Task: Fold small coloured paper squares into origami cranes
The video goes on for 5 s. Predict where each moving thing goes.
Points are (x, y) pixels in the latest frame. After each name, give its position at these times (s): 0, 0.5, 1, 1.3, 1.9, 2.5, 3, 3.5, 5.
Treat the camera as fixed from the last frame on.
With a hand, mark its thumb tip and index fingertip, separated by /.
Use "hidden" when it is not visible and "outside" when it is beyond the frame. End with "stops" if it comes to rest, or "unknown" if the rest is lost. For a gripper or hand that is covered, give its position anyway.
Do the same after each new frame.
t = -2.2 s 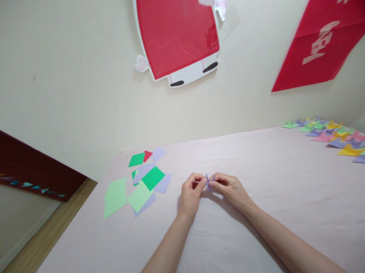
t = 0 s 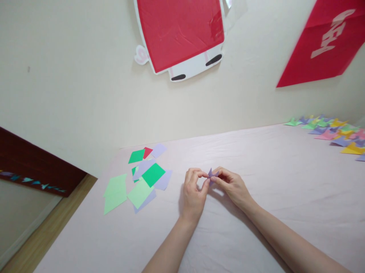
lavender origami crane: (212, 176) (210, 177) (211, 180) (215, 180) (213, 178) (214, 176) (215, 175) (221, 174) (212, 178)
left hand: (208, 179)/(209, 179) (208, 179)/(207, 178) (209, 179)/(210, 185) (213, 182)/(214, 185) (211, 178)/(212, 184) (216, 182)/(215, 190) (218, 181)/(220, 189) (213, 180)/(216, 180) (211, 175)/(211, 180)
right hand: (211, 178)/(213, 182) (211, 178)/(214, 182) (211, 176)/(215, 182) (214, 174)/(216, 179) (215, 174)/(214, 173) (215, 173)/(217, 176) (215, 173)/(219, 180) (220, 168)/(222, 172) (213, 177)/(210, 179)

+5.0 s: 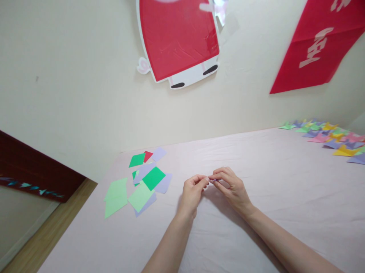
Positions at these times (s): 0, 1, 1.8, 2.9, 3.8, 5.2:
left hand: (210, 177)/(210, 182) (212, 179)/(210, 185) (209, 179)/(210, 183) (208, 179)/(207, 185) (210, 180)/(208, 184) (208, 179)/(201, 179)
right hand: (212, 180)/(209, 181) (211, 181)/(210, 182) (212, 179)/(212, 181) (214, 175)/(214, 169) (212, 177)/(215, 179) (210, 178)/(216, 178)

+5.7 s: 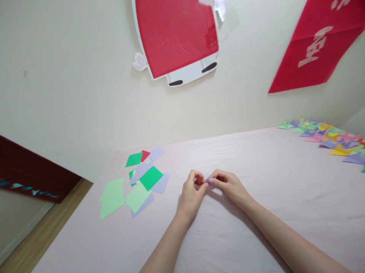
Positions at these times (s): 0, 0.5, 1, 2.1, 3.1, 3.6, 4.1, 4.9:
lavender origami crane: (208, 180) (208, 181) (207, 181) (210, 181) (288, 129) (288, 128) (293, 130) (293, 130)
left hand: (207, 183)/(203, 179) (211, 187)/(207, 192) (212, 186)/(207, 191) (205, 182)/(210, 183) (204, 179)/(208, 182) (205, 179)/(209, 182) (205, 180)/(209, 181) (151, 186)/(147, 174)
right hand: (208, 180)/(210, 182) (211, 175)/(210, 182) (212, 176)/(215, 185) (213, 179)/(213, 182) (293, 128)/(297, 131) (285, 126)/(290, 125) unknown

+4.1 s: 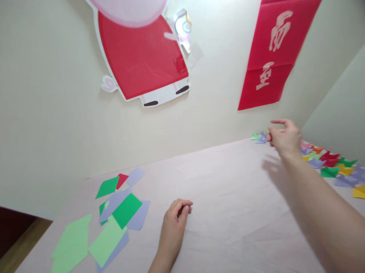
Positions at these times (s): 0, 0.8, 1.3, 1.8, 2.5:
dark green paper square: (127, 210) (127, 210) (124, 210) (118, 201) (172, 206)
left hand: (187, 206)/(192, 207) (126, 223)/(121, 207) (123, 219)/(125, 217) (114, 211)/(111, 220) (177, 237)/(168, 206)

